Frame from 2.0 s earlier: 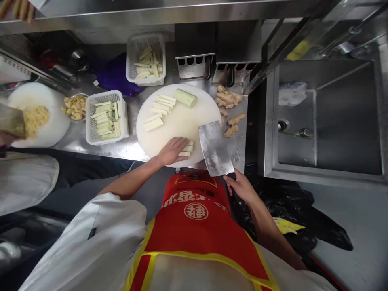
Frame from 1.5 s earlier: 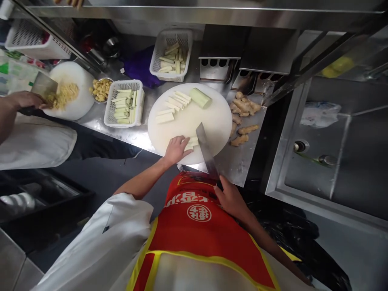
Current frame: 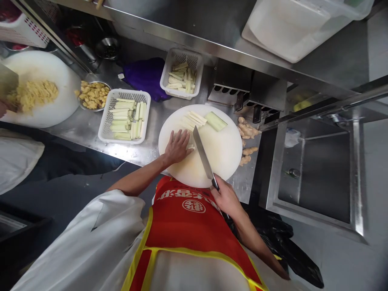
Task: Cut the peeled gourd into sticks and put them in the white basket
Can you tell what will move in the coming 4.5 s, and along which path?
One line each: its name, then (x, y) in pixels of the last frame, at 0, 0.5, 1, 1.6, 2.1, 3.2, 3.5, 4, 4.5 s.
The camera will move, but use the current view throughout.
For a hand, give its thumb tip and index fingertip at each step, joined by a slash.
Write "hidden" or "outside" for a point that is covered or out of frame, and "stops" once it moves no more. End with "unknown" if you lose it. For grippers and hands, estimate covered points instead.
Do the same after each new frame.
steel cleaver with black handle: (204, 155) (200, 155) (197, 155) (200, 154) (180, 152) (179, 152) (178, 153) (177, 148) (176, 142)
left hand: (193, 149)/(192, 135) (178, 142)/(173, 133) (186, 150)/(179, 139) (162, 143)/(165, 141) (169, 141)/(170, 140) (171, 142)/(172, 142) (171, 142)/(172, 141) (172, 142)/(172, 143) (170, 140)/(174, 135)
right hand: (213, 186)/(206, 173) (208, 186)/(203, 173) (206, 186)/(200, 173) (207, 185)/(204, 176) (187, 186)/(184, 176) (185, 186)/(184, 177) (184, 186)/(183, 178) (181, 178)/(182, 172) (180, 170)/(179, 167)

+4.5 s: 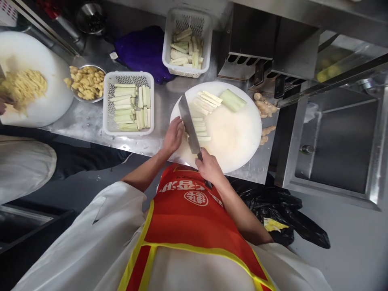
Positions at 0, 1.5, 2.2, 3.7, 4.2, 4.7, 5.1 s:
steel cleaver with black handle: (190, 128) (227, 156) (194, 152) (162, 124) (190, 129) (250, 156) (255, 146)
bunch of gourd sticks: (199, 133) (203, 133) (184, 135) (118, 92) (127, 91) (135, 87) (135, 87)
small bunch of gourd sticks: (198, 123) (200, 123) (180, 129) (120, 86) hidden hidden hidden
peeled pale green gourd piece: (233, 100) (233, 100) (233, 100) (233, 100) (233, 100) (234, 103) (218, 131)
left hand: (183, 127)/(185, 121) (202, 134)/(198, 118) (192, 145)/(180, 125) (133, 104)/(128, 89) (139, 95)/(133, 82) (230, 108)/(240, 101) (210, 137)/(225, 127)
right hand: (197, 158)/(195, 155) (234, 183)/(232, 183) (206, 177)/(208, 177) (172, 150)/(175, 151) (193, 163)/(195, 162) (244, 186)/(245, 187) (255, 167)/(255, 174)

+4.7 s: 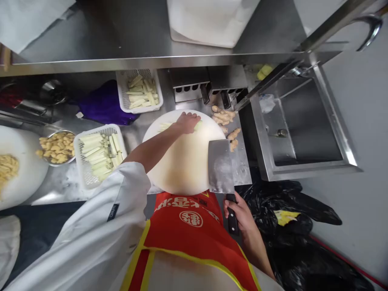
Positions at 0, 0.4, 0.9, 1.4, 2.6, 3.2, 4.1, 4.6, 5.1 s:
steel cleaver with black handle: (221, 168) (224, 157) (204, 162) (190, 169) (172, 163) (185, 167) (181, 178) (187, 182) (193, 186)
peeled pale green gourd piece: (194, 124) (185, 157) (179, 170) (180, 167) (180, 168) (178, 173) stops
left hand: (193, 130)/(199, 120) (181, 163)/(191, 150) (186, 181)/(182, 172) (184, 176)/(180, 170) (184, 177)/(181, 170) (182, 185)/(181, 176) (182, 183)/(178, 178) (182, 183)/(179, 176) (179, 184)/(178, 181)
right hand: (223, 201)/(227, 201) (229, 178)/(233, 183) (228, 180)/(228, 183) (224, 186)/(219, 183) (197, 174)/(198, 175) (217, 183)/(214, 181) (219, 191)/(211, 192) unknown

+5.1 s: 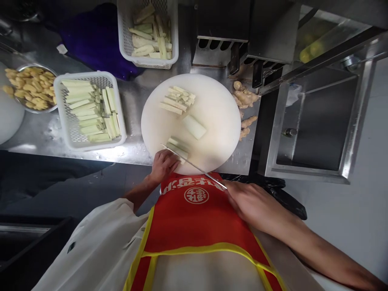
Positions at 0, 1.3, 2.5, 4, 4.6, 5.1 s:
steel cleaver with black handle: (194, 167) (226, 173) (216, 137) (238, 153) (206, 132) (209, 134)
left hand: (177, 161)/(177, 157) (162, 153)/(161, 146) (192, 134)/(193, 134) (188, 136)/(190, 132) stops
right hand: (231, 193)/(221, 192) (258, 200)/(254, 204) (240, 163)/(237, 164) (281, 184)/(279, 188) (241, 161)/(235, 162) (245, 162)/(239, 163)

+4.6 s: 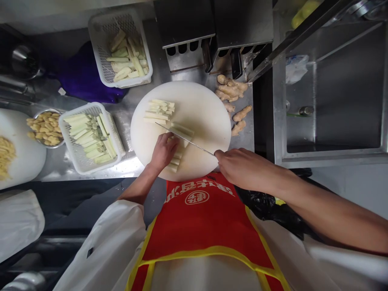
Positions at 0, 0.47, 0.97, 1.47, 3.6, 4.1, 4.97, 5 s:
steel cleaver with black handle: (187, 140) (191, 140) (237, 172) (228, 164) (229, 162) (228, 162) (191, 147) (191, 147)
left hand: (176, 144)/(179, 142) (176, 144)/(179, 141) (167, 139)/(169, 132) (166, 138)/(169, 133) (175, 145)/(176, 145) (166, 134)/(167, 136) (178, 150)/(181, 148) (178, 150)/(180, 148)
right hand: (226, 164)/(222, 165) (232, 164)/(227, 165) (269, 196)/(264, 203) (254, 188)/(251, 193) (255, 187)/(257, 194) (252, 188)/(251, 194) (226, 163)/(227, 167) (225, 162)/(226, 166)

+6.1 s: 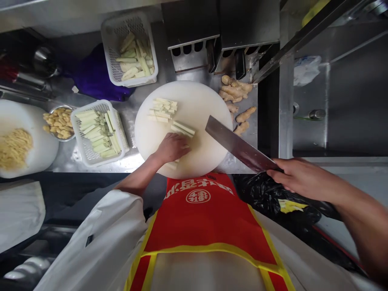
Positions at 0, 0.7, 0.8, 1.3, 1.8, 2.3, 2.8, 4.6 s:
steel cleaver with black handle: (239, 148) (224, 140) (222, 140) (216, 149) (189, 176) (187, 177) (179, 167) hidden
peeled pale green gourd piece: (172, 160) (172, 160) (172, 160) (172, 160) (167, 165) (169, 163) (171, 159) (175, 150)
left hand: (190, 149)/(187, 149) (165, 128)/(165, 121) (171, 138)/(173, 133) (178, 137)/(181, 132) (174, 168)/(178, 148) (174, 169)/(178, 147) (174, 169)/(178, 147) (159, 117)/(164, 111)
right hand: (265, 171)/(270, 177) (230, 165)/(233, 165) (226, 163)/(231, 164) (210, 171)/(215, 176) (177, 194)/(184, 198) (176, 194)/(184, 198) (169, 191)/(176, 194) unknown

